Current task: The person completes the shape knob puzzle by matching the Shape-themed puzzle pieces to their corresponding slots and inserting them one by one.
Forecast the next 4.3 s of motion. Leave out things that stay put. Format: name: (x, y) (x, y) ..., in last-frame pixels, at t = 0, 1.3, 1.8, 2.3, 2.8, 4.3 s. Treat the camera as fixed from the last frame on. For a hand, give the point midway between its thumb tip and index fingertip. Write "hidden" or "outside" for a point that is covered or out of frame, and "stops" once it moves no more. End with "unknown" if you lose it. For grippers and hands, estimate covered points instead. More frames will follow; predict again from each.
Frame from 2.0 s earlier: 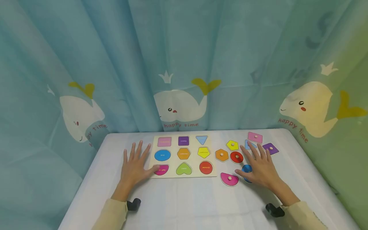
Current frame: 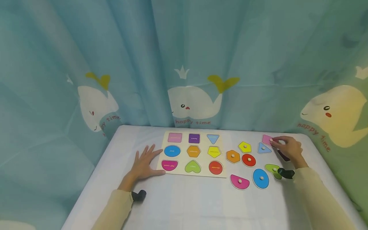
pink rectangle puzzle piece: (269, 141) (268, 138) (262, 136) (254, 135) (237, 134) (175, 137)
right hand: (274, 141) (273, 138) (266, 136) (258, 135) (240, 134) (176, 137)

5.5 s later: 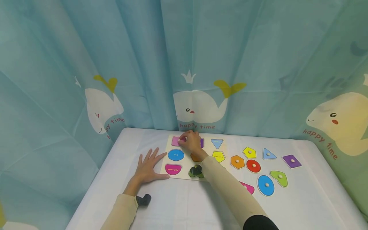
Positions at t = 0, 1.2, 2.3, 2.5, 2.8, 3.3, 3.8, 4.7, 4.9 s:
right hand: (179, 141) (180, 140) (215, 144) (227, 144) (247, 146) (273, 152) (292, 157) (294, 161) (295, 161)

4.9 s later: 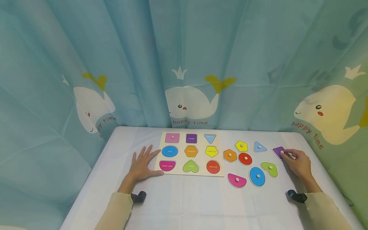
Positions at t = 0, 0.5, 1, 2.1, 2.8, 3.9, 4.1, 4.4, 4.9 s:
purple square puzzle piece: (281, 152) (280, 153) (280, 153) (270, 140) (244, 133) (203, 134) (198, 135) (193, 136) (192, 137)
right hand: (284, 153) (284, 154) (284, 154) (272, 139) (246, 133) (204, 134) (199, 135) (194, 137) (192, 138)

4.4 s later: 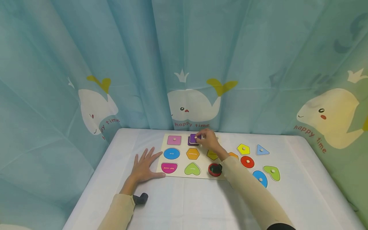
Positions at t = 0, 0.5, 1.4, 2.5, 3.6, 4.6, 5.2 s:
right hand: (196, 139) (193, 140) (193, 141) (193, 140) (221, 139) (254, 145) (261, 150)

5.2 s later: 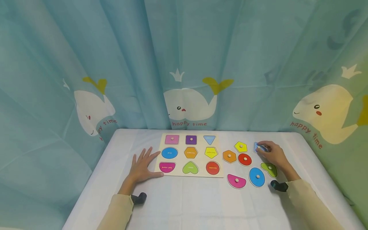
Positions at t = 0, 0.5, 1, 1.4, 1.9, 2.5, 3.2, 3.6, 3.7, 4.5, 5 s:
light blue triangle puzzle piece: (258, 147) (258, 147) (258, 147) (256, 146) (247, 140) (231, 134) (215, 135) (210, 137) stops
right hand: (258, 147) (259, 148) (260, 148) (259, 146) (249, 140) (234, 134) (217, 135) (212, 138) stops

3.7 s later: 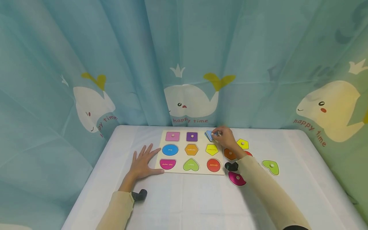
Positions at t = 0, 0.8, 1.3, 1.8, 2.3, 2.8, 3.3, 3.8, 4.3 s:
right hand: (212, 135) (211, 137) (211, 136) (213, 135) (225, 138) (243, 146) (257, 161) (258, 171) (259, 175)

